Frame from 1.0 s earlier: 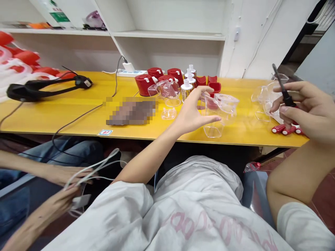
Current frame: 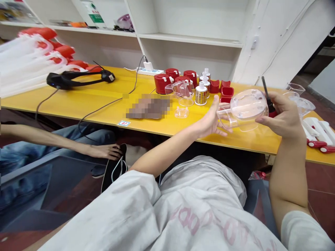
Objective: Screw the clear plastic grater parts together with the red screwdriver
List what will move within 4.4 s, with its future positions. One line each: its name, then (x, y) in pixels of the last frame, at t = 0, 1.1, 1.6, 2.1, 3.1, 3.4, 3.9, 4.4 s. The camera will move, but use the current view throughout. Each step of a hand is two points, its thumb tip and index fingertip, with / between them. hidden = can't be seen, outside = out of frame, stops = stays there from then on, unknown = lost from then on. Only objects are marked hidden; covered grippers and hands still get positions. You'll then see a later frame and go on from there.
red-handled screwdriver: (269, 102) (260, 98) (232, 108) (258, 111) (238, 120) stops
clear plastic grater housing: (245, 110) (232, 99) (217, 114) (212, 115) stops
left hand: (222, 93)/(235, 109) (214, 92)/(207, 77) (220, 124)/(217, 106) (208, 116)/(220, 104) (218, 124)/(223, 104) (218, 124)/(223, 103) (219, 125)/(223, 103) (221, 126)/(223, 105)
right hand: (246, 122)/(254, 97) (237, 106)/(245, 95) (216, 124)/(220, 105) (253, 121)/(248, 107) (236, 123)/(231, 121) (237, 120)/(244, 129) (238, 120)/(239, 125) (237, 120)/(241, 128)

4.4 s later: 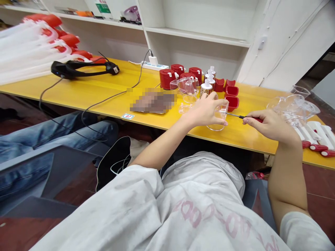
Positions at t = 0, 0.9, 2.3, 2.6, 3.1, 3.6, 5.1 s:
right hand: (242, 119)/(245, 127) (244, 119)/(244, 121) (249, 113)/(252, 118) (246, 120)/(250, 114) (246, 121)/(250, 115) (248, 120)/(251, 113) (248, 120)/(246, 115)

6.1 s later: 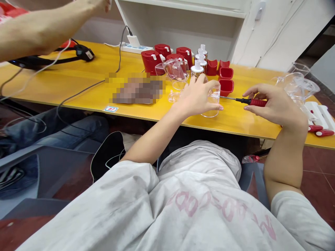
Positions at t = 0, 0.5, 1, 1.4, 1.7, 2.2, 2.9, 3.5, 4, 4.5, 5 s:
red-handled screwdriver: (243, 100) (244, 100) (244, 102) (244, 100) (243, 99) (244, 99) (244, 100) (244, 99) (245, 99) (269, 94) (261, 99)
clear plastic grater housing: (210, 100) (210, 99) (210, 100) (210, 99) (210, 99) (211, 99) (211, 99) (211, 99) (211, 99) (214, 86) (212, 83)
left hand: (218, 109)/(218, 87) (218, 109)/(218, 87) (218, 109)/(219, 87) (218, 109)/(218, 86) (218, 109)/(218, 87) (218, 109)/(219, 87) (217, 108)/(218, 86) (217, 109)/(218, 86) (218, 109)/(218, 87) (223, 108)/(229, 93) (219, 109)/(227, 95)
right hand: (242, 107)/(242, 98) (242, 107)/(239, 100) (242, 107)/(239, 102) (242, 105)/(240, 100) (241, 103)/(238, 100) (240, 105)/(244, 97) (241, 106)/(242, 99) (244, 107)/(240, 99) (249, 106)/(240, 100) (267, 101)/(264, 95) (262, 107)/(259, 101)

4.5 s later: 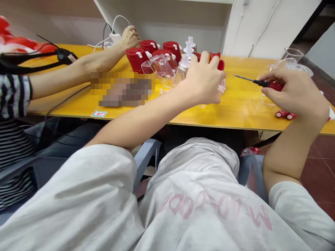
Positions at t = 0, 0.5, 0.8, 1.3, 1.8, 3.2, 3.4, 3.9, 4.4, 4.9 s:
red-handled screwdriver: (261, 83) (253, 89) (243, 97) (232, 99) (229, 98) stops
clear plastic grater housing: (203, 80) (203, 77) (199, 80) (195, 81) (196, 82) (198, 83) stops
left hand: (215, 102)/(220, 86) (211, 104)/(219, 88) (207, 105)/(214, 88) (205, 102)/(213, 85) (211, 104)/(213, 83) (221, 101)/(217, 79) (220, 100)/(216, 78) (226, 100)/(216, 77) (225, 99)/(215, 76) (225, 100)/(218, 76)
right hand: (259, 91)/(255, 85) (254, 97)/(252, 92) (246, 104)/(242, 98) (233, 108)/(230, 100) (227, 105)/(226, 104) (224, 102)/(227, 102) (223, 105)/(226, 100) (221, 102)/(226, 99) (222, 103)/(228, 97) (222, 105)/(227, 97)

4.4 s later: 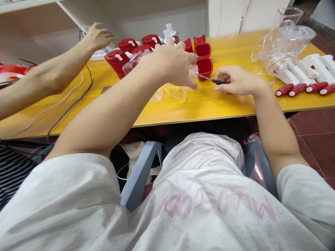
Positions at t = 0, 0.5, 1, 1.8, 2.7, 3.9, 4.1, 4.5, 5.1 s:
red-handled screwdriver: (218, 82) (218, 83) (218, 82) (215, 81) (218, 85) (230, 74) (230, 74) (232, 71) (226, 75)
clear plastic grater housing: (178, 74) (178, 74) (179, 74) (179, 74) (179, 75) (187, 83) stops
left hand: (211, 87)/(200, 62) (212, 88)/(203, 61) (212, 90)/(204, 61) (202, 94)/(198, 68) (199, 96)/(196, 69) (200, 60)/(204, 63) (199, 57)/(203, 60) (198, 58)/(201, 54) (205, 86)/(196, 67)
right hand: (212, 92)/(218, 84) (214, 93)/(218, 83) (211, 93)/(216, 85) (212, 86)/(214, 90) (210, 100)/(217, 86) (218, 89)/(228, 77) (218, 88)/(228, 77) (220, 78)/(230, 76) (221, 86)/(219, 79)

